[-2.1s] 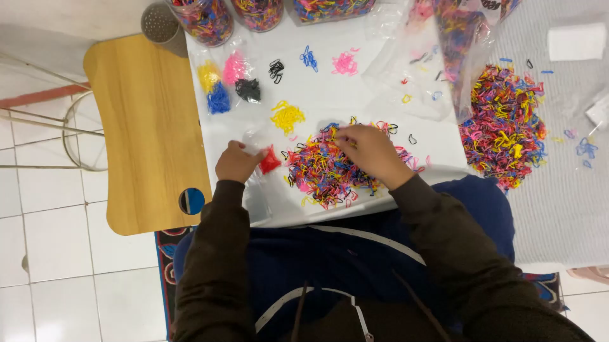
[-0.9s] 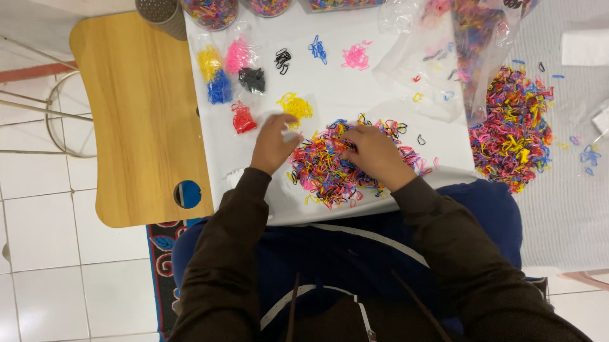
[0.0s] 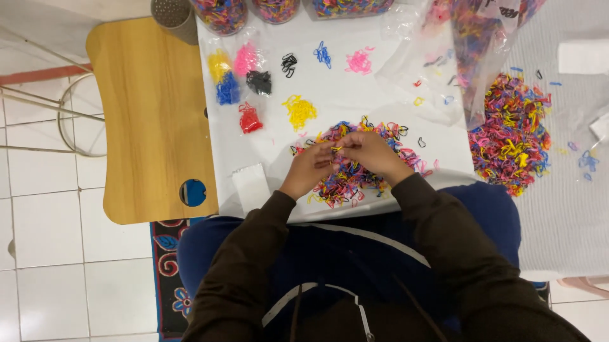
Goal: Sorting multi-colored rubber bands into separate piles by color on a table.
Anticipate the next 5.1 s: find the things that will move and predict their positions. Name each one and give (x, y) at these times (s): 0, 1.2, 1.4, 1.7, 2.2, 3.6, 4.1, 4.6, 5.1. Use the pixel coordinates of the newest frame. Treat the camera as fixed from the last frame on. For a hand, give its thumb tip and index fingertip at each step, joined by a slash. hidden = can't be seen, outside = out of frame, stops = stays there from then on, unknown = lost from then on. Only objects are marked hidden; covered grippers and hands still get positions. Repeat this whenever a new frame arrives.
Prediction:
yellow rubber band: (337, 148) (338, 141) (338, 139) (336, 143) (333, 150) (296, 125) hidden hidden hidden
left hand: (340, 168)/(333, 142) (340, 157)/(335, 143) (337, 157)/(335, 144) (332, 162)/(330, 143) (331, 150)/(331, 144) (300, 124)/(300, 121) (292, 117)/(293, 106) (321, 144)/(319, 138) (315, 142)/(313, 139)
right hand: (341, 151)/(338, 146) (338, 144)/(337, 138) (339, 142)/(338, 137) (337, 145)/(337, 141) (334, 158)/(333, 144) (340, 149)/(336, 145) (354, 145)/(351, 142) (361, 153)/(358, 149) (359, 153)/(354, 150)

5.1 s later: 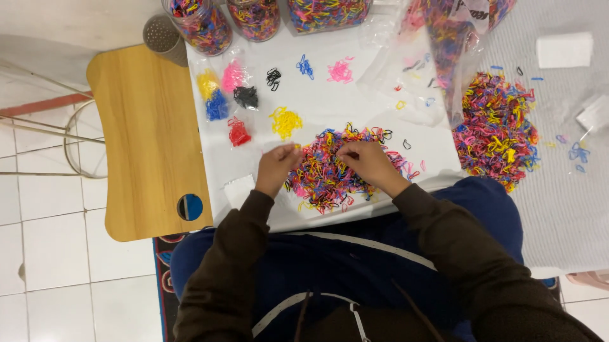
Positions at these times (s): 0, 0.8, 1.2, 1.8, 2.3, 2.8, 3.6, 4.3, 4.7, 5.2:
small bunch of yellow rubber bands: hidden hidden hidden (329, 149) (335, 150) hidden hidden (312, 152) (323, 152) (313, 158)
left hand: (298, 150)/(297, 148) (306, 163)/(292, 144) (325, 155)/(324, 147) (330, 154)/(329, 148) (339, 161)/(334, 151) (342, 152)/(336, 141) (311, 160)/(310, 154) (314, 154)/(314, 149) (310, 152)/(315, 148) (302, 147)/(315, 145)
right hand: (340, 159)/(336, 155) (349, 156)/(346, 153) (349, 156)/(346, 152) (344, 153)/(338, 142) (343, 149)/(340, 147) (339, 150)/(337, 145) (345, 147)/(340, 141) (330, 156)/(330, 152) (327, 152)/(328, 150) (326, 145)/(320, 140)

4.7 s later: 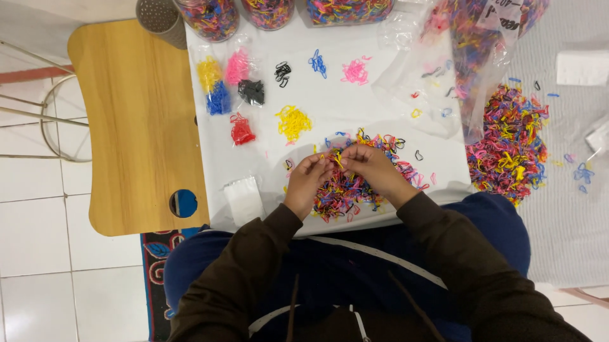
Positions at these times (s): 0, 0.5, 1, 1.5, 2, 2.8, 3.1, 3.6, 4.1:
small bunch of yellow rubber bands: (336, 161) (324, 166) hidden hidden hidden hidden hidden hidden hidden
left hand: (323, 160)/(327, 155) (314, 153)/(327, 152) (261, 124)/(279, 119) (291, 144)/(285, 145) (320, 162)/(317, 156) (332, 172)/(341, 156) (308, 186)/(308, 177) (331, 191)/(328, 177) (337, 175)/(334, 167)
right hand: (341, 161)/(341, 159) (343, 157)/(337, 150) (361, 142)/(355, 137) (359, 146)/(355, 141) (355, 155)/(350, 145) (378, 151)/(370, 152) (347, 177)/(344, 166) (355, 160)/(351, 154) (345, 170)/(340, 165)

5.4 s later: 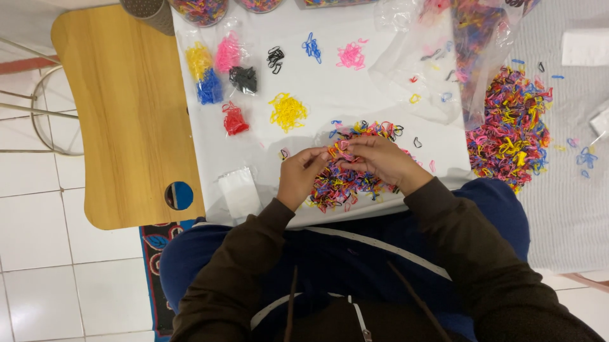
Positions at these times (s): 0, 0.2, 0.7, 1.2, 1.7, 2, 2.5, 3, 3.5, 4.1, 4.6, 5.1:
small bunch of red rubber bands: hidden hidden hidden hidden hidden hidden hidden hidden hidden (303, 181) (322, 191) (315, 187)
left hand: (325, 155)/(327, 151) (325, 156)/(327, 151) (322, 155)/(324, 153) (329, 159)/(328, 155) (334, 160)/(333, 157) (337, 168)/(327, 144) (331, 155)/(331, 146) (333, 162)/(341, 157) (325, 148)/(329, 140) (300, 187)/(306, 177) (320, 196)/(326, 179) (311, 184)/(318, 173)
right hand: (346, 149)/(339, 146) (347, 147)/(341, 146) (351, 163)/(334, 146) (355, 152)/(348, 146) (340, 154)/(336, 152) (339, 155)/(336, 150) (344, 142)/(335, 152) (347, 152)/(329, 140) (348, 156)/(339, 151) (356, 164)/(355, 163) (364, 185)/(353, 174) (350, 188)/(347, 177)

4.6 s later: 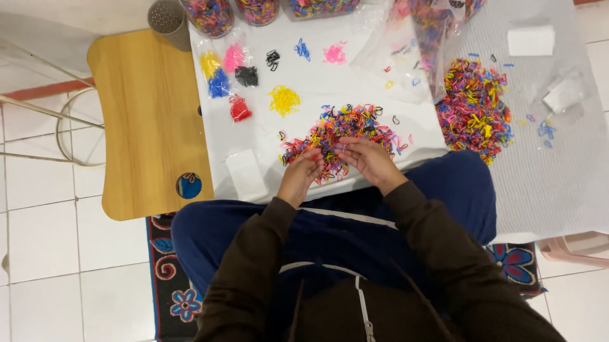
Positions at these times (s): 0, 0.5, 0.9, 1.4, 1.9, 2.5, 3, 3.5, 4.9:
small bunch of red rubber bands: (316, 159) (310, 156) (318, 154) (323, 155) (305, 149) (288, 153) (286, 154) (306, 158) (309, 161)
left hand: (314, 162)/(318, 149) (306, 152)/(312, 145) (317, 155)/(320, 146) (334, 160)/(329, 146) (313, 145)/(315, 140) (278, 141)/(288, 145) (275, 144)/(286, 143) (303, 144)/(312, 144) (304, 150)/(312, 149)
right hand: (350, 146)/(341, 139) (341, 162)/(338, 152) (340, 152)/(341, 147) (334, 158)/(332, 152) (341, 145)/(335, 139) (334, 153)/(331, 149) (343, 155)/(342, 151) (346, 139)/(347, 138) (331, 143)/(328, 133)

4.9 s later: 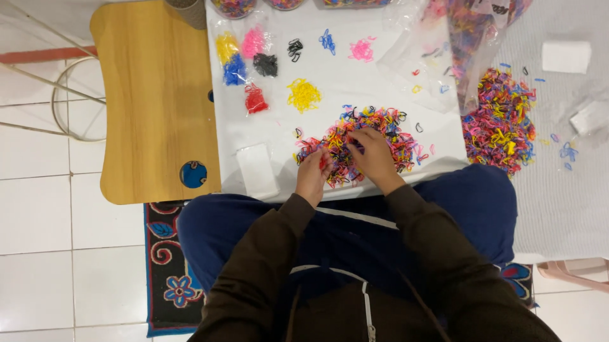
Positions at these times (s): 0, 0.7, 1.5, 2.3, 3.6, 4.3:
small bunch of red rubber bands: (324, 162) (328, 162) (330, 163) (329, 160) (308, 153) (324, 159)
left hand: (320, 151)/(327, 150) (325, 147)/(335, 145) (329, 147)/(337, 143) (346, 154)/(343, 153) (303, 137)/(310, 142) (323, 144)/(331, 144)
right hand: (349, 146)/(346, 135) (378, 143)/(374, 136) (351, 157)/(343, 142) (348, 156)/(346, 147) (336, 131)/(334, 128) (362, 140)/(361, 130)

